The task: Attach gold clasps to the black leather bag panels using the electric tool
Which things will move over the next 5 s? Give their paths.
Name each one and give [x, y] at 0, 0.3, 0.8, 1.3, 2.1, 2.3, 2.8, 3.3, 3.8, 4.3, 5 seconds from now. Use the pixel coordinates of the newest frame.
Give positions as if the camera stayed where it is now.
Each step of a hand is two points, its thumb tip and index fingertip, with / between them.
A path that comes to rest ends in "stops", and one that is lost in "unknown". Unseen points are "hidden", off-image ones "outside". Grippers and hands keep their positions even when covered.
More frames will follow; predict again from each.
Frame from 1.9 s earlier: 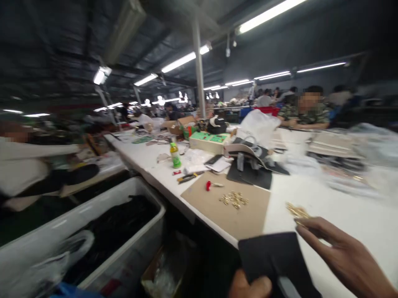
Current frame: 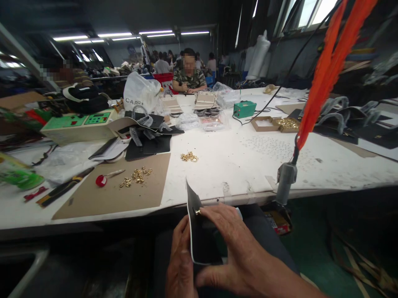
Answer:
black and beige leather bag panel: [201, 232] [198, 243] [214, 256] [216, 238] [206, 223] [208, 226] [209, 211] [210, 200] [206, 215] [204, 226] [206, 233]
small gold clasp: [198, 213] [198, 226] [212, 244] [216, 227] hidden hidden hidden hidden hidden hidden hidden
left hand: [187, 245]/[196, 224] [192, 231]/[186, 219] [204, 246]/[197, 233] [210, 235]/[208, 232] [207, 188]/[205, 183] [206, 187]/[200, 175] [207, 188]/[209, 182] [206, 190]/[207, 182] [208, 191]/[208, 183] [210, 193]/[209, 185] [211, 193]/[209, 184]
right hand: [202, 272]/[205, 216] [220, 254]/[202, 225] [234, 259]/[217, 242] [226, 237]/[216, 229] [212, 189]/[215, 189] [212, 189]/[215, 188] [216, 179]/[219, 178] [242, 144]/[246, 144] [243, 152]/[242, 153] [226, 164]/[227, 168] [213, 185]/[210, 187]

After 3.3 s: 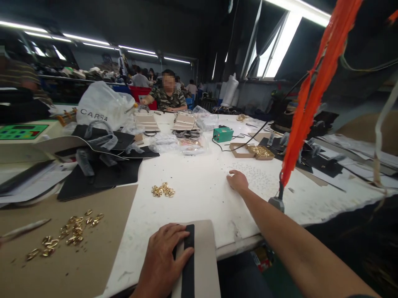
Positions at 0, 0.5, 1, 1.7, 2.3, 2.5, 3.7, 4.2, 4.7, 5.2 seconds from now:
black and beige leather bag panel: [193, 269] outside outside outside outside outside outside outside stops
gray electric screwdriver: [276, 207] [276, 207] [276, 207] [276, 207] [276, 207] [276, 207] [276, 207] [260, 212] [214, 205] [212, 207]
left hand: [188, 248]/[189, 236] [190, 252]/[191, 239] [193, 256]/[192, 241] stops
right hand: [227, 176]/[230, 175] [228, 184]/[227, 185] [212, 205]/[213, 210] [197, 241]/[193, 244] [193, 245]/[193, 249] [193, 244]/[193, 250] [281, 239]/[294, 232] [231, 223]/[238, 220] [183, 220]/[192, 224] [181, 223]/[190, 229]

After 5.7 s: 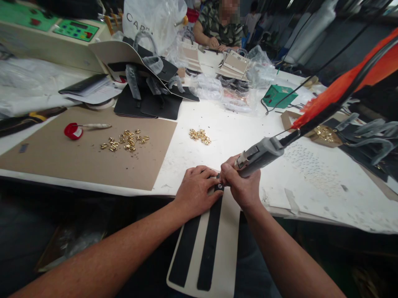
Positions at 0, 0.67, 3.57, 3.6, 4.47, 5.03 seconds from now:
black and beige leather bag panel: [206, 240] [207, 242] [129, 245] [128, 245] [184, 256] [221, 267]
gray electric screwdriver: [256, 159] [281, 159] hidden hidden [313, 209] [313, 209]
small gold clasp: hidden hidden [145, 140] [147, 140] [200, 254] [229, 243]
right hand: [222, 164]/[228, 176] [243, 163]/[242, 170] [147, 142]/[149, 146] [150, 144]/[152, 148] [204, 260]/[200, 263] [233, 250]/[228, 250]

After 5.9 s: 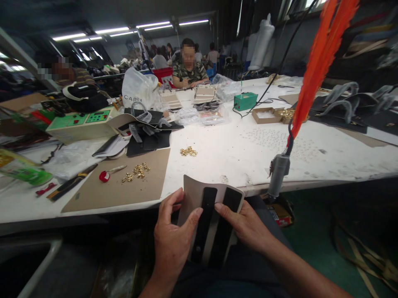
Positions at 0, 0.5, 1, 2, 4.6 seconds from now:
black and beige leather bag panel: [210, 220] [214, 221] [211, 205] [205, 220] [204, 218]
small gold clasp: [207, 207] [214, 209] [209, 199] hidden hidden
small silver washer: [198, 248] hidden hidden [204, 237] [203, 243]
left hand: [196, 207]/[180, 191] [211, 222]/[211, 216] [203, 208]/[202, 201] [200, 185]/[196, 176] [210, 197]/[207, 186]
right hand: [216, 205]/[210, 205] [228, 214]/[212, 207] [214, 205]/[208, 208] [208, 185]/[208, 184] [211, 157]/[210, 158]

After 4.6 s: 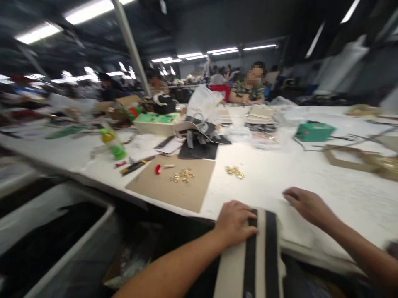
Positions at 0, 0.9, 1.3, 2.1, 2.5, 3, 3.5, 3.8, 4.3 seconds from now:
black and beige leather bag panel: [252, 261] [251, 269] [252, 268] [251, 266] [251, 266] [250, 265] [249, 263] [249, 263] [253, 262]
gray electric screwdriver: outside outside outside [368, 225] [288, 186] [283, 186] [274, 186] [279, 186] [337, 209]
small silver washer: [248, 294] [253, 289] [253, 287] [255, 287] [254, 285] [254, 282] [253, 281] [253, 281] [255, 287]
left hand: [265, 237]/[262, 222] [262, 227]/[260, 214] [260, 226]/[261, 214] [262, 225]/[261, 214] [263, 226]/[261, 215] [261, 225]/[262, 215] [259, 222]/[260, 216] [261, 224]/[261, 215] [260, 224]/[261, 212]
right hand: [272, 188]/[270, 189] [261, 219]/[261, 220] [265, 217]/[263, 217] [334, 222]/[337, 222] [262, 189]/[268, 198] [258, 191]/[263, 199] [251, 196]/[257, 201] [254, 194]/[260, 201] [311, 206]/[311, 211]

